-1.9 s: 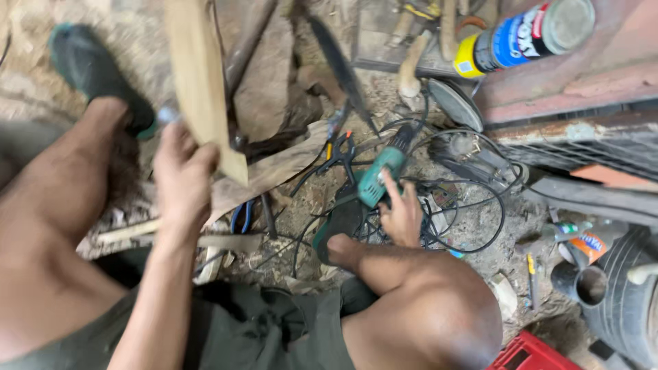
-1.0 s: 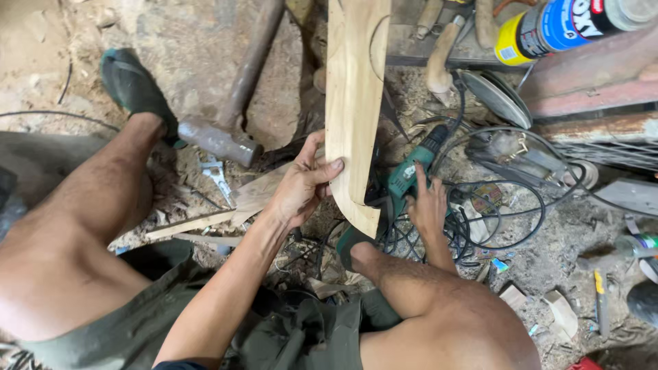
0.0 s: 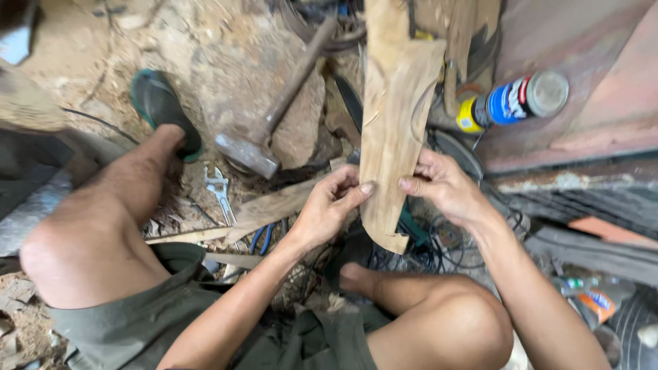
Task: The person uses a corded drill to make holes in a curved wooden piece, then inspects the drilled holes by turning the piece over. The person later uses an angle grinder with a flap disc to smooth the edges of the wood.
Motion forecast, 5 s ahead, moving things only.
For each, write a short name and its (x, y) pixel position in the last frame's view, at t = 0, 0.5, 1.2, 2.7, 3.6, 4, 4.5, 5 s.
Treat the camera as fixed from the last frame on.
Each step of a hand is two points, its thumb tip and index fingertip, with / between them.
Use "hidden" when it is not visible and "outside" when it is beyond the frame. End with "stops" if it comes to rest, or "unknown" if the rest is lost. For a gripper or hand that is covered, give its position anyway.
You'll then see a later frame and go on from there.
curved pale wooden sheath half: (395, 123) (312, 153) (284, 164) (290, 209) (360, 163) (313, 119) (289, 146) (247, 150)
left hand: (371, 188)/(370, 178) (283, 158)/(282, 126) (258, 162)/(259, 136) (214, 146)/(206, 121) (244, 170)/(250, 169) (292, 204)/(295, 177) (268, 177)/(284, 169) (231, 173)/(244, 156)
right hand: (400, 186)/(390, 159) (329, 210)/(316, 174) (302, 195)/(302, 174) (318, 204)/(315, 196) (355, 209)/(334, 200) (345, 177)/(343, 149) (303, 205)/(299, 172) (567, 272)/(570, 257)

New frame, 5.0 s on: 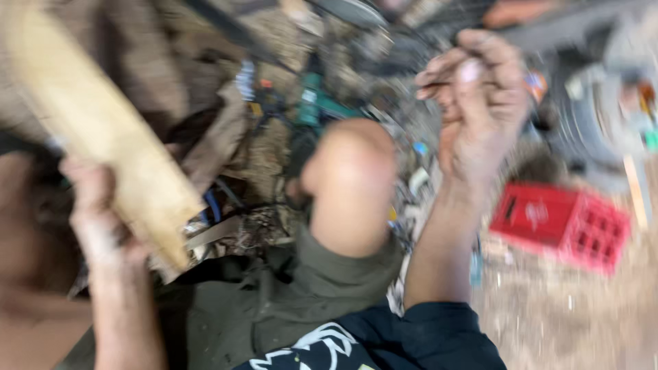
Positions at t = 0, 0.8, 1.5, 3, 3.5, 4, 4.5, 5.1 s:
curved pale wooden sheath half: (93, 134) (136, 132) (70, 176) (128, 153) (122, 140) (156, 126) (177, 166) (176, 130)
matching wooden sheath half with darker grain: (218, 139) (218, 139) hidden (140, 140) (132, 130) (176, 108) (207, 184) (174, 140)
left hand: (92, 170)/(100, 143) (107, 147)/(102, 110) outside (60, 116)/(34, 77) (93, 158)/(41, 85) (197, 182)/(110, 93) (190, 206)/(151, 143) (171, 144)/(158, 119)
right hand: (469, 72)/(468, 54) (461, 105)/(467, 101) (215, 155)/(190, 142) (161, 184)/(150, 111) (192, 204)/(175, 125) (208, 172)/(192, 146) (201, 185)/(177, 136) (206, 139)/(171, 137)

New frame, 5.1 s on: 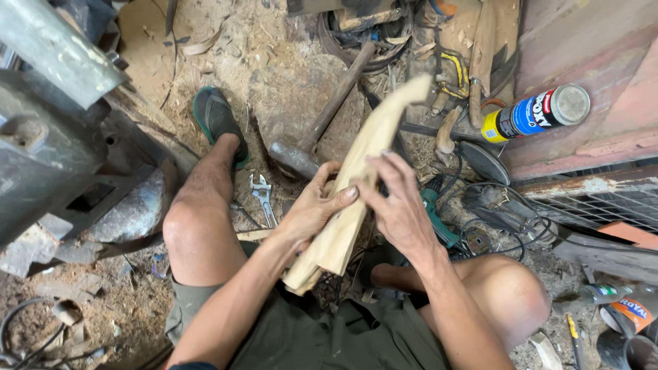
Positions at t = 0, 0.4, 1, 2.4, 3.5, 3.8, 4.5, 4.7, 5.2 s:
curved pale wooden sheath half: (358, 180) (314, 137) (311, 136) (301, 150) (299, 154) (299, 153) (323, 137) (314, 118) (305, 123)
matching wooden sheath half with darker grain: (352, 185) (308, 138) (303, 137) (293, 151) (293, 156) (293, 155) (320, 139) (318, 120) (315, 123)
left hand: (353, 186)/(344, 167) (303, 141)/(305, 130) (309, 146)/(319, 137) (279, 139)/(306, 131) (273, 142)/(308, 135) (273, 143)/(307, 135) (299, 130)/(316, 115) (343, 141)/(284, 102) (330, 141)/(277, 114)
right hand: (370, 195)/(361, 183) (333, 245)/(338, 186) (329, 237)/(341, 184) (354, 219)/(335, 193) (339, 244)/(328, 199) (337, 244)/(329, 199) (338, 236)/(336, 209) (333, 235)/(342, 209) (330, 241)/(338, 216)

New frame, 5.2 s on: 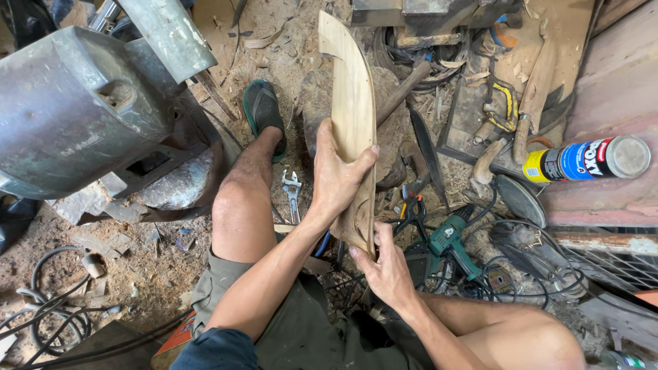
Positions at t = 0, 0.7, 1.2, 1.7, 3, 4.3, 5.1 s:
curved pale wooden sheath half: (354, 128) (373, 144) (421, 175) (430, 191) (361, 172) (362, 179) (358, 171)
matching wooden sheath half with darker grain: (363, 131) (373, 146) (407, 172) (423, 183) (359, 174) (362, 181) (357, 174)
left hand: (376, 150)/(328, 116) (372, 150)/(369, 133) (404, 211)/(404, 187) (411, 231)/(401, 216) (358, 150)/(366, 153) (353, 146)/(377, 153) (346, 138)/(372, 145)
right hand: (355, 248)/(366, 225) (377, 256)/(380, 223) (431, 201)/(470, 151) (424, 176)/(470, 152) (402, 275)/(403, 229) (377, 281)/(402, 240) (392, 271)/(400, 240)

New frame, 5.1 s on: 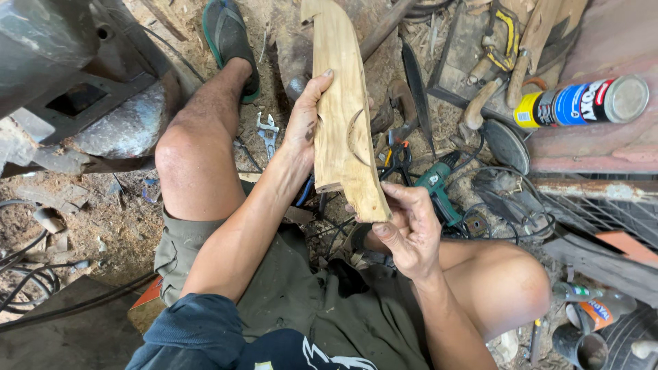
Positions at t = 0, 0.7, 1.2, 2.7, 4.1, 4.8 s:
curved pale wooden sheath half: (342, 113) (364, 100) (402, 98) (430, 124) (372, 119) (373, 104)
matching wooden sheath half with darker grain: (341, 116) (366, 103) (395, 95) (427, 122) (370, 121) (373, 106)
green corded drill: (434, 180) (434, 180) (434, 180) hidden (431, 179) (569, 155)
left hand: (328, 73)/(358, 81) (350, 106)/(377, 106) (386, 147)/(389, 121) (388, 165)/(379, 148) (354, 140)/(354, 137) (352, 142)/(355, 133)
right hand: (378, 224)/(387, 191) (357, 220)/(363, 193) (387, 177)/(382, 168) (425, 137)/(425, 122) (426, 198)/(442, 175) (512, 185)/(514, 168)

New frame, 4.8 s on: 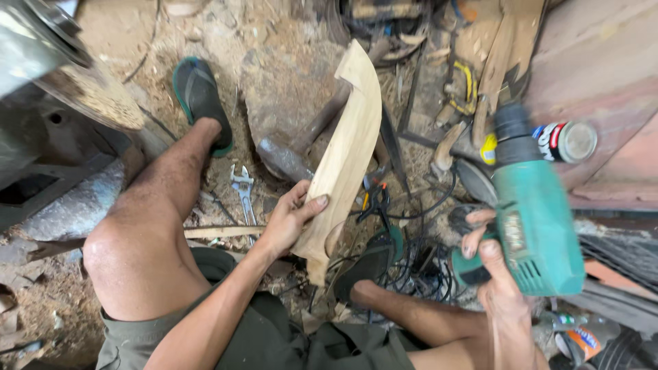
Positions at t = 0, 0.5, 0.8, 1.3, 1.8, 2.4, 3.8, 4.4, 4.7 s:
curved pale wooden sheath half: (344, 159) (342, 149) (353, 171) (361, 169) (377, 174) (386, 188) (313, 167) (313, 168) (333, 150)
matching wooden sheath half with darker grain: (344, 161) (344, 151) (358, 175) (357, 166) (371, 166) (382, 179) (311, 169) (312, 170) (330, 151)
green corded drill: (533, 216) (457, 232) (510, 235) (408, 212) (395, 226) stops
left hand: (326, 198)/(328, 187) (320, 192)/(322, 181) (323, 212)/(329, 200) (326, 207)/(323, 194) (335, 216)/(329, 199) (338, 227)/(331, 213) (313, 172)/(313, 175) (313, 174)/(314, 178) (326, 186)/(323, 188)
right hand: (484, 242)/(484, 224) (432, 259)/(434, 229) (472, 251)/(489, 218) (400, 223)/(422, 204) (430, 169)/(459, 149) (415, 136)/(456, 118) (331, 260)/(350, 226) (330, 260)/(349, 227) (342, 257)/(365, 217)

